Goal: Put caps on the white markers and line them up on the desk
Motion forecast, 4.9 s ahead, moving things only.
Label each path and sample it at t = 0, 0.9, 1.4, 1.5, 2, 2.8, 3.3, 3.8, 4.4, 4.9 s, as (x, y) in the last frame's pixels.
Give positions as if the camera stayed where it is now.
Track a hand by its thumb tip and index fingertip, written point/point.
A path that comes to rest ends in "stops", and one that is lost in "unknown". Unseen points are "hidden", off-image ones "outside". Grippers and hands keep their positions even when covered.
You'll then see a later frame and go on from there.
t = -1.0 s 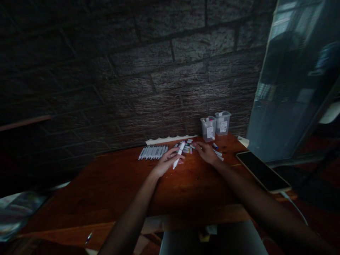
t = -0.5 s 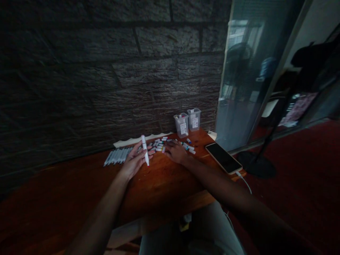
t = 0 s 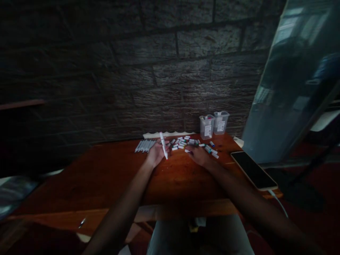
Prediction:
white marker: (164, 145) (160, 145) (168, 150) (167, 148) (162, 146) (164, 144) (181, 145) (168, 151) (168, 146) (157, 141)
white marker cap: (188, 151) (175, 156) (178, 155) (179, 153) (175, 155) (180, 150) hidden hidden hidden hidden
left hand: (164, 144)/(165, 137) (148, 135)/(158, 141) (163, 136)/(170, 141) (162, 136)/(169, 139) (155, 135)/(156, 136) (158, 138)/(159, 137) (174, 148)/(174, 146) (174, 145)/(177, 146) (168, 138)/(172, 140) (155, 135)/(158, 136)
right hand: (189, 152)/(185, 149) (176, 159)/(173, 157) (179, 153)/(177, 152) (180, 151)/(179, 150) (177, 157)/(176, 154) (183, 150)/(182, 147) (191, 137)/(192, 136) (181, 138)/(179, 135) (219, 151)/(216, 146) (171, 156)/(173, 153)

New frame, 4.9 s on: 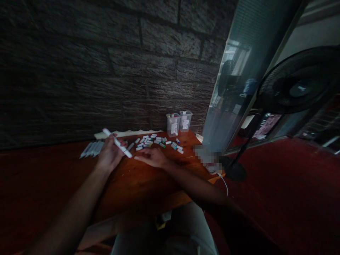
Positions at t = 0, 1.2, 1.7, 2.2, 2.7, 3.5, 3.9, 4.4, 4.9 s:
white marker: (117, 143) (123, 152) (122, 152) (123, 147) (125, 144) (145, 145) (145, 146) (145, 145) (147, 146)
left hand: (115, 136)/(119, 137) (98, 139)/(113, 151) (98, 139)/(114, 149) (103, 134)/(119, 139) (115, 132)/(124, 132) (137, 140)/(139, 138) (136, 140)/(140, 139) (136, 140)/(137, 141) (136, 143)/(139, 141)
right hand: (136, 159)/(139, 155) (137, 160)/(136, 158) (137, 161)/(136, 159) (137, 155)/(136, 155) (136, 159)/(136, 160) (146, 148)/(141, 147) (146, 147)/(148, 154) (148, 146)/(146, 150) (147, 148)/(147, 150)

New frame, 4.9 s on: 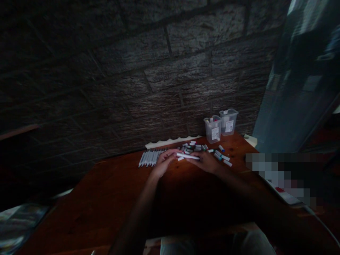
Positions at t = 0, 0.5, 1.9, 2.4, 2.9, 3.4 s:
white marker: (188, 157) (191, 160) (195, 159) (198, 162) (193, 162) (185, 161)
white marker cap: (181, 159) (175, 159) (178, 163) (182, 166) (181, 164) (178, 160)
left hand: (177, 155)/(179, 151) (182, 157)/(182, 160) (187, 161)/(188, 162) (191, 165)/(192, 168) (189, 162)/(190, 164) (173, 148)/(180, 145)
right hand: (189, 160)/(188, 161) (197, 143)/(189, 155) (198, 143)/(193, 147) (200, 143)/(196, 150) (196, 148)/(194, 156) (188, 164)/(186, 163)

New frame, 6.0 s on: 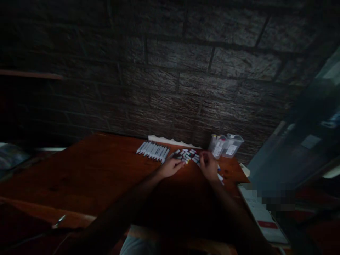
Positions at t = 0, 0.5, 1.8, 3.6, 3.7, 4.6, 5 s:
white marker: (168, 157) (168, 157) (170, 155) (181, 160) (180, 160) (180, 166) (181, 168)
white marker cap: hidden hidden hidden (217, 181) (217, 181) (211, 189) (211, 196)
left hand: (183, 164)/(183, 169) (165, 149)/(163, 155) (170, 158)/(167, 159) (184, 159)/(182, 159) (184, 160)/(183, 159) (185, 165)/(184, 165) (187, 169)/(185, 167)
right hand: (201, 154)/(200, 154) (190, 162)/(191, 169) (188, 166)/(188, 171) (208, 160)/(210, 159) unknown

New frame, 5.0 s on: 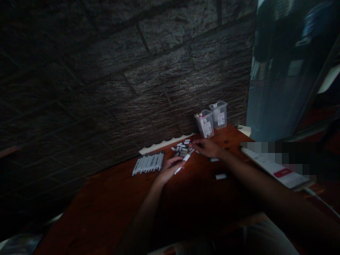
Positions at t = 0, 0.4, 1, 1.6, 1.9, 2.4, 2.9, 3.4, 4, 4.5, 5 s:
white marker: (182, 164) (183, 164) (185, 163) (182, 159) (178, 154) (170, 152) (172, 152) (168, 150) (167, 150) (169, 151) (172, 152)
white marker cap: (220, 176) (224, 184) (228, 194) (228, 194) (227, 194) hidden hidden hidden hidden hidden hidden
white marker cap with green end: hidden hidden hidden hidden (196, 152) (196, 152) (190, 155) (183, 157) (183, 157) (183, 155) (190, 155)
left hand: (187, 163)/(187, 161) (186, 162)/(187, 160) (187, 162)/(187, 161) (183, 161)/(186, 160) (180, 157)/(181, 155) (174, 154)/(173, 153) (176, 153)/(174, 153) (172, 151)/(171, 151) (170, 151)/(169, 151) (172, 152)/(172, 152) (173, 152)/(171, 153)
right hand: (190, 145)/(191, 150) (191, 142)/(193, 148) (188, 149)/(189, 154) (187, 140)/(187, 130) (228, 200)/(217, 186) unknown

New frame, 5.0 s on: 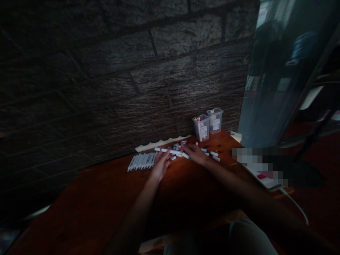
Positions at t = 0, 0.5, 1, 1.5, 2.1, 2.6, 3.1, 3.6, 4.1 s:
white marker: (169, 152) (167, 151) (170, 151) (169, 151) (170, 150) (174, 154) (176, 155) (189, 144) (188, 150)
white marker cap with green end: (185, 155) (172, 168) stops
white marker cap: hidden hidden hidden (185, 148) (185, 150) (183, 155) hidden hidden hidden
left hand: (171, 152)/(169, 152) (171, 152)/(168, 154) (169, 151)/(166, 153) (169, 152)/(166, 150) (169, 152)/(166, 150) (173, 154)/(171, 152) (177, 155)/(176, 157) (173, 157)/(172, 163) (179, 162)/(173, 169)
right hand: (181, 145)/(179, 152) (183, 156)/(183, 152) (199, 175)/(198, 175) (185, 153)/(186, 150) (185, 153)/(184, 151) (184, 157)/(182, 154) (181, 159)/(178, 157) (188, 146)/(185, 148) (186, 148)/(185, 154)

